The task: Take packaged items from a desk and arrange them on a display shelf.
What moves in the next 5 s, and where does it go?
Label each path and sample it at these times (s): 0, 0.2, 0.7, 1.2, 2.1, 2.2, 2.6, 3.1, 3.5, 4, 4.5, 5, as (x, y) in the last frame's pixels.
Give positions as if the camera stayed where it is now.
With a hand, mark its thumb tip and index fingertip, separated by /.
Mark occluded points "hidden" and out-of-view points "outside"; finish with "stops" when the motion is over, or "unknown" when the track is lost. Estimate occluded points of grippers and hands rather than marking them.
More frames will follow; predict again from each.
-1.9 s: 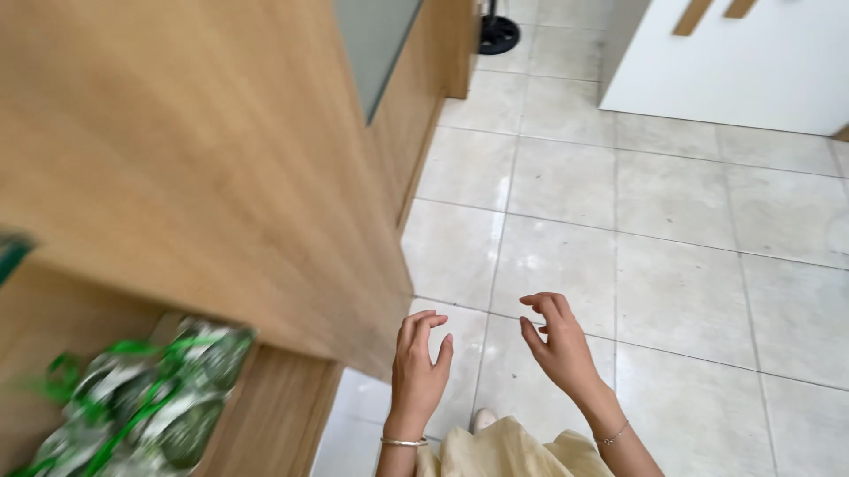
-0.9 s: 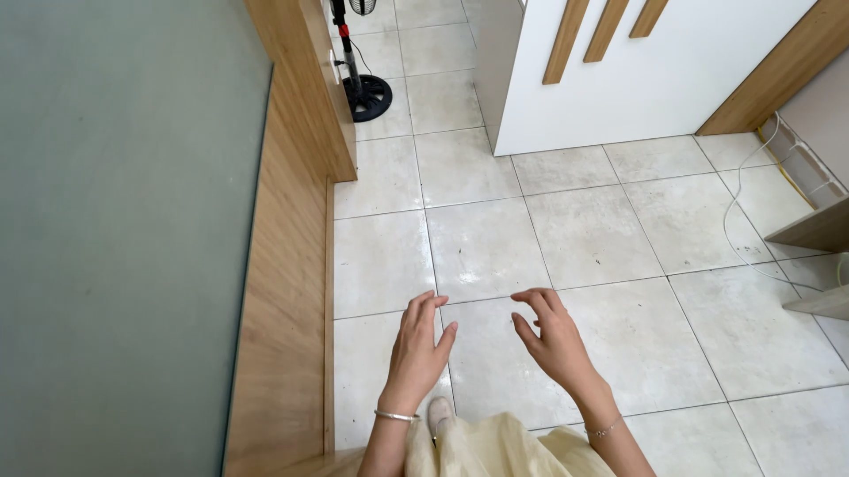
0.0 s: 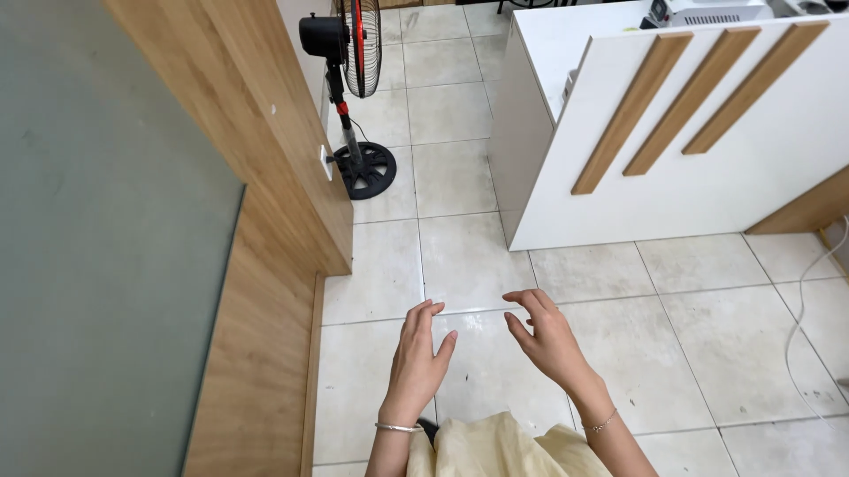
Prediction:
left hand: (454, 333)/(439, 306) (443, 259)/(429, 236) (414, 107)/(405, 89) (419, 27)/(408, 16) outside outside outside outside outside outside outside outside
right hand: (507, 315)/(505, 300) (498, 249)/(497, 238) (458, 109)/(462, 99) (450, 34)/(456, 26) outside outside outside outside outside outside outside outside

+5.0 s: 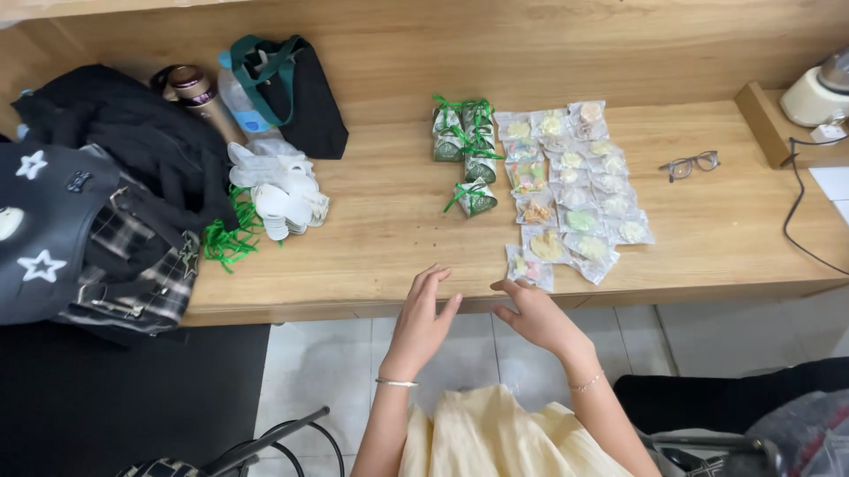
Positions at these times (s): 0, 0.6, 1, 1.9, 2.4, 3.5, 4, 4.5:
green and white gift box with ribbon: (448, 146) (448, 146) (456, 146) (444, 182) (450, 182) outside outside outside
green and white gift box with ribbon: (475, 199) (474, 194) (477, 195) (482, 178) (478, 136) hidden hidden hidden
left hand: (458, 296)/(447, 269) (436, 179)/(431, 159) (447, 138)/(444, 123) (434, 156)/(427, 157) (426, 143)/(421, 149) outside outside outside
right hand: (494, 308)/(495, 286) (467, 210)/(495, 173) (465, 202)/(496, 187) (479, 190)/(514, 167) (460, 163)/(446, 145) outside outside outside

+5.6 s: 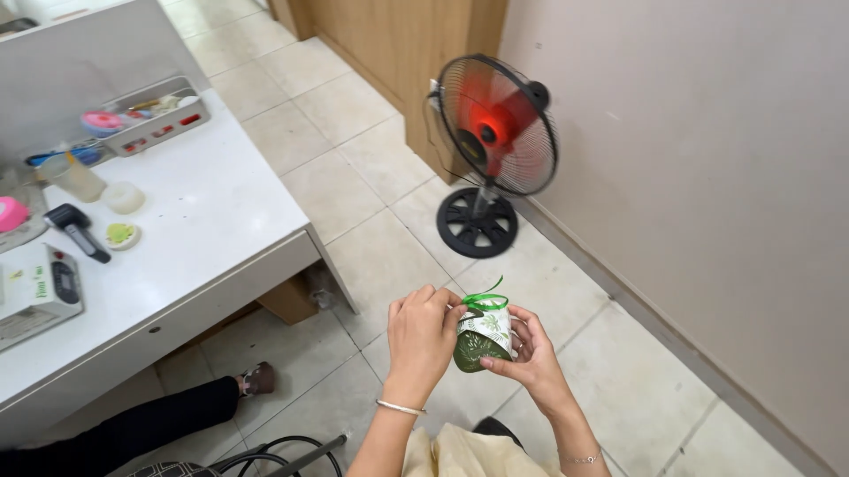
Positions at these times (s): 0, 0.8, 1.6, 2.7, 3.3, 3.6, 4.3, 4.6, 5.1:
green and white gift box with ribbon: (483, 334) (434, 128) (319, 15) outside outside outside outside outside outside
left hand: (460, 308)/(456, 308) (410, 107)/(407, 108) (312, 10)/(295, 8) outside outside outside outside outside outside
right hand: (483, 365)/(503, 308) (448, 139)/(434, 117) (329, 19)/(328, 12) outside outside outside outside outside outside

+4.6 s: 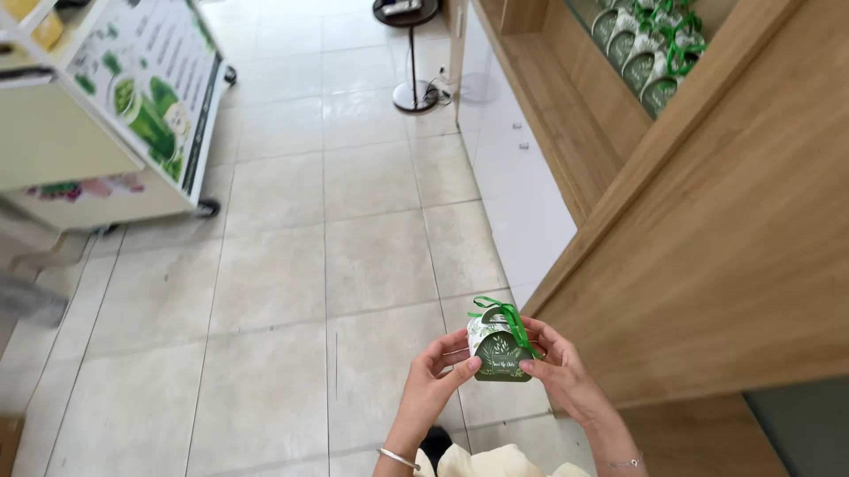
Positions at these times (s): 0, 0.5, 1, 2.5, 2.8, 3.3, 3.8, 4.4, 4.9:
green and white gift box with ribbon: (500, 344) (436, 211) (432, 109) (601, 19) (606, 11) (611, 12) (611, 12) hidden hidden
left hand: (478, 362)/(468, 332) (413, 215)/(411, 190) (420, 106)/(412, 89) (577, 13)/outside (583, 8)/outside (558, 35)/(571, 20) (597, 70)/(619, 67) (571, 192)/(589, 200) (514, 329)/(524, 349)
right hand: (522, 363)/(515, 320) (450, 226)/(460, 202) (445, 123)/(455, 115) (580, 29)/(590, 32) (572, 24)/(592, 15) (609, 74)/(634, 88) (634, 102)/(665, 102) (558, 221)/(584, 244) (461, 351)/(462, 379)

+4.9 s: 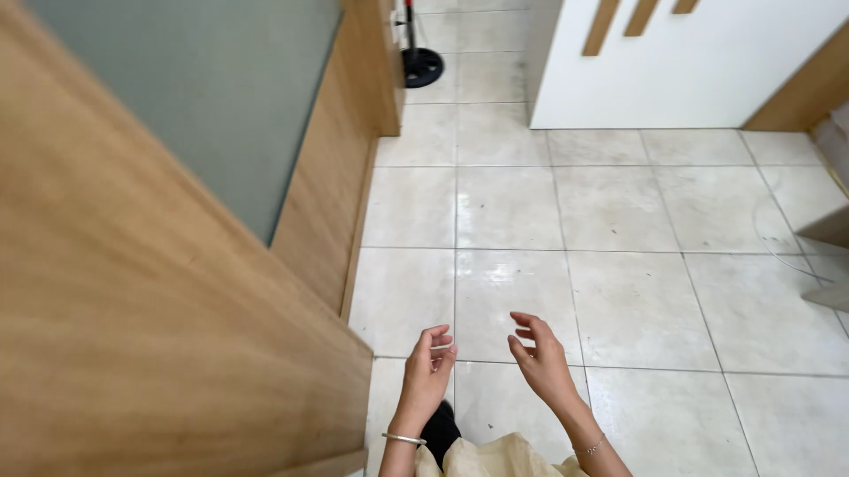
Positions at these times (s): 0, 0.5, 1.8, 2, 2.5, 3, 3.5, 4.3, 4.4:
left hand: (452, 347)/(446, 329) (453, 169)/(458, 202) outside outside outside outside outside outside outside
right hand: (509, 337)/(511, 314) (507, 181)/(508, 214) outside outside outside outside outside outside outside

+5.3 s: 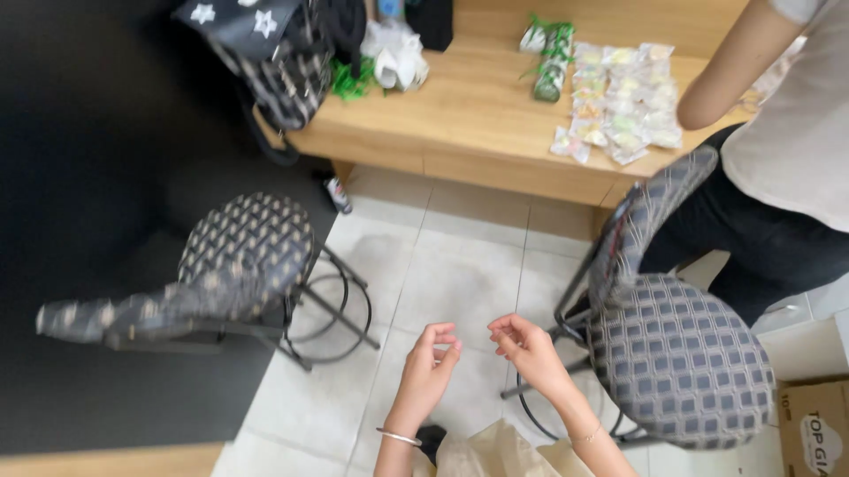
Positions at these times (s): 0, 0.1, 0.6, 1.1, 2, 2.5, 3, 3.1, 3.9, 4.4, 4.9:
green and white gift box with ribbon: (533, 38) (533, 38) (533, 38) (533, 38) (533, 38) (536, 52) (532, 24) (530, 15) (473, 54) (394, 108) (336, 220)
left hand: (457, 342)/(449, 324) (449, 299)/(444, 285) (445, 173)/(444, 167) (485, 93)/(484, 93) (529, 50)/(523, 45) (535, 58)/(529, 58) (516, 14)/(517, 20) (514, 4)/(516, 11) (445, 52)/(440, 57) (400, 117)/(369, 122) (354, 230)/(322, 247)
right hand: (499, 335)/(492, 328) (488, 298)/(483, 293) (488, 191)/(486, 189) (520, 112)/(517, 111) (549, 78)/(548, 81) (564, 81)/(562, 84) (568, 56)/(564, 61) (565, 43)/(562, 44) (493, 55)/(480, 42) (412, 102)/(390, 94) (343, 196)/(310, 211)

